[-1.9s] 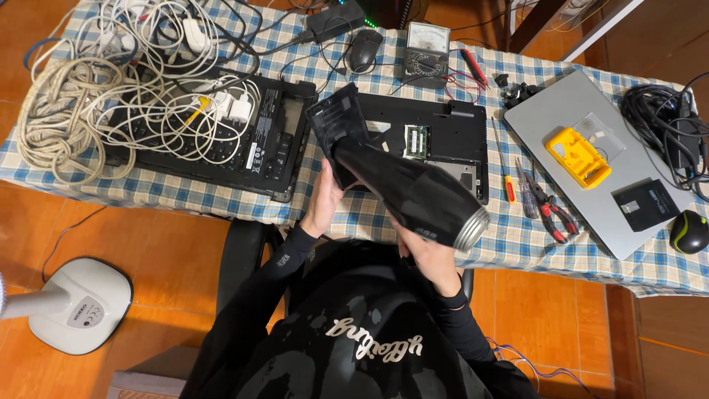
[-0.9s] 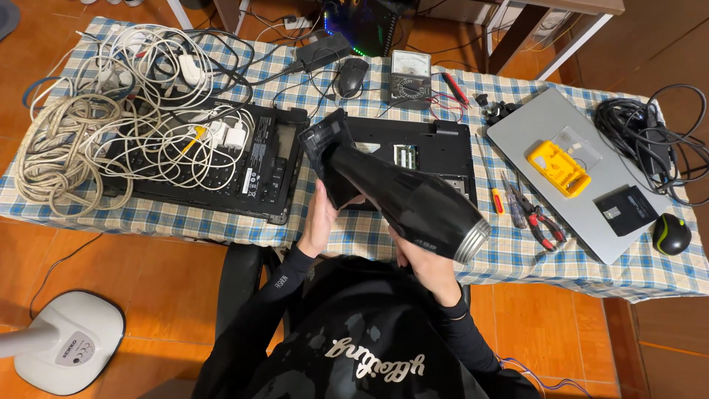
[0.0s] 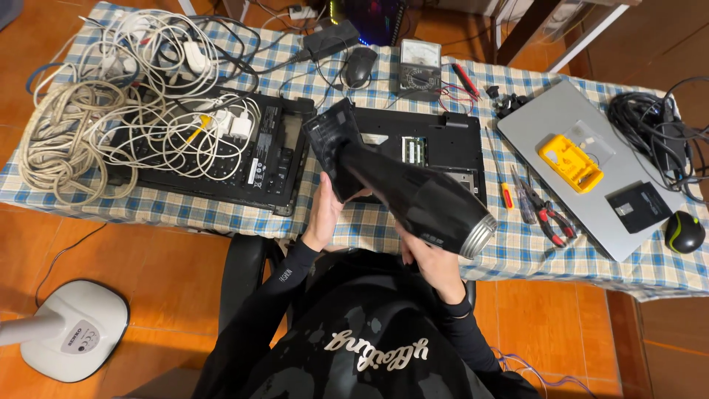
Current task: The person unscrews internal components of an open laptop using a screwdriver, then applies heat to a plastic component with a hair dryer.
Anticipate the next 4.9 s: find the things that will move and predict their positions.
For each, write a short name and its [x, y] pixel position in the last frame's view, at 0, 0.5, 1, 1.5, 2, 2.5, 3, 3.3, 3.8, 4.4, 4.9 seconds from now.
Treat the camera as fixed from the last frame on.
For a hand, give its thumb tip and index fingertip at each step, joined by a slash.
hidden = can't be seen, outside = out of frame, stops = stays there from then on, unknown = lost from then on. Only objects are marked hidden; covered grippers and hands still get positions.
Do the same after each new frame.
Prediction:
black L-shaped plastic laptop cover panel: [336, 145] [335, 147] [330, 144] [335, 146] [335, 147] [341, 147] [343, 154] [345, 155] [347, 156] stops

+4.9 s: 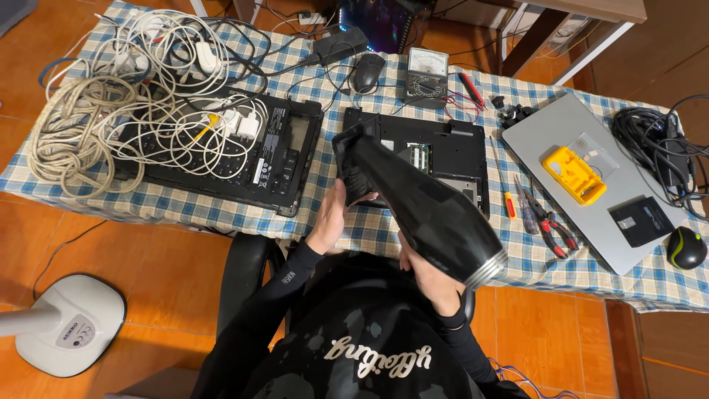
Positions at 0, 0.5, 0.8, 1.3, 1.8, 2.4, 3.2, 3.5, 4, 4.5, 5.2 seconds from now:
black hair dryer: [436, 218] [442, 217] [446, 214] [450, 208] [454, 209] [457, 216] [450, 211] [449, 193] [312, 69] [262, 81] [262, 81]
black L-shaped plastic laptop cover panel: [353, 166] [349, 164] [349, 163] [350, 163] [351, 164] [353, 165] [346, 162] [290, 128] [53, 210] [220, 156] [423, 102]
left hand: [338, 183]/[368, 183] [335, 184]/[367, 177] [335, 183]/[365, 174] [335, 183]/[366, 176] [337, 185]/[367, 175] [336, 185]/[366, 175] [330, 184]/[362, 175] [282, 160]/[301, 137] [62, 228]/[16, 224] [250, 144]/[246, 142] [401, 107]/[394, 54]
right hand: [404, 240]/[398, 228] [409, 243]/[399, 227] [413, 238]/[403, 223] [413, 236]/[404, 224] [416, 230]/[410, 223] [417, 237]/[409, 223] [414, 237]/[403, 223] [416, 218]/[409, 218] [309, 96]/[294, 106] [324, 100]/[315, 107] [434, 123]/[427, 107]

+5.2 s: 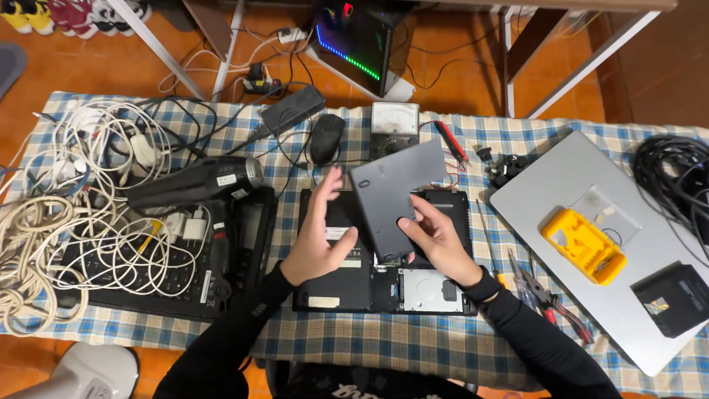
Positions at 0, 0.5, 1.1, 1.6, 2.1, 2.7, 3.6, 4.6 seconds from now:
black hair dryer: [203, 182] [203, 182] [247, 173] [277, 167] [241, 153] [583, 305] [572, 331] [538, 307]
black L-shaped plastic laptop cover panel: [390, 196] [349, 195] [214, 239] [29, 299] outside [53, 301] [192, 261] [232, 263]
left hand: [354, 228]/[335, 173] [336, 204]/[342, 194] [109, 261]/[79, 240] [23, 327]/[46, 287] outside [1, 324]/[3, 291] [172, 273]/[199, 260] [206, 267]/[237, 259]
right hand: [404, 227]/[398, 198] [391, 225]/[380, 200] [125, 304]/[102, 281] [268, 227]/[304, 218] [236, 226]/[255, 205] [527, 355]/[529, 349] [523, 370]/[528, 373] [501, 377]/[507, 359]

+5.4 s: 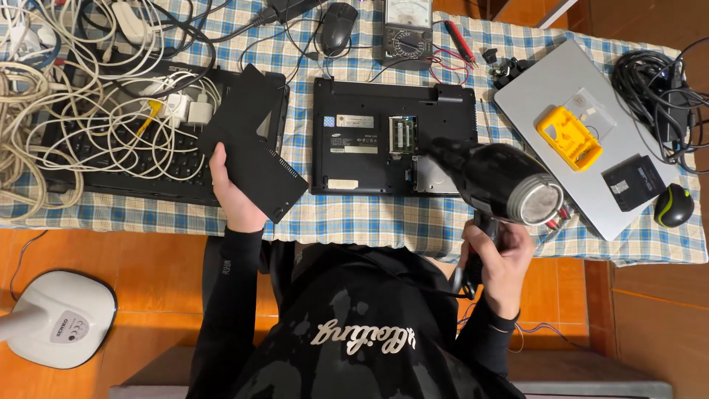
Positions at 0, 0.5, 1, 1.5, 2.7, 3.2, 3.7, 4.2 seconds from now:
black hair dryer: [496, 180] [483, 173] [478, 172] [469, 164] stops
right hand: [474, 230]/[474, 221] [461, 225]/[460, 215] [456, 221]/[454, 212] [451, 212]/[446, 209] stops

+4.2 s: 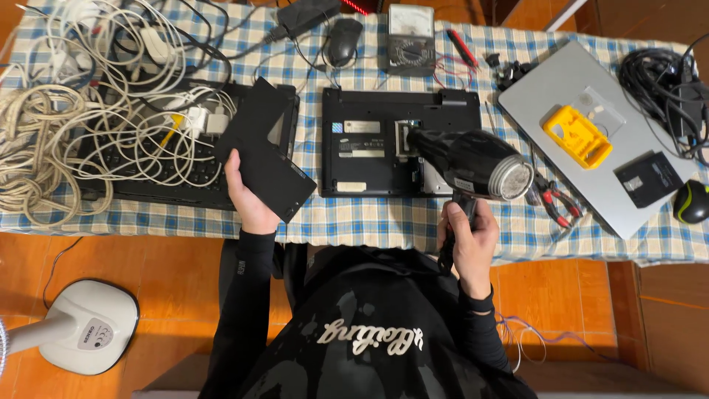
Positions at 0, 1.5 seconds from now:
black L-shaped plastic laptop cover panel: [258, 152] [272, 149]
left hand: [233, 154]/[257, 145] [251, 151]/[254, 133]

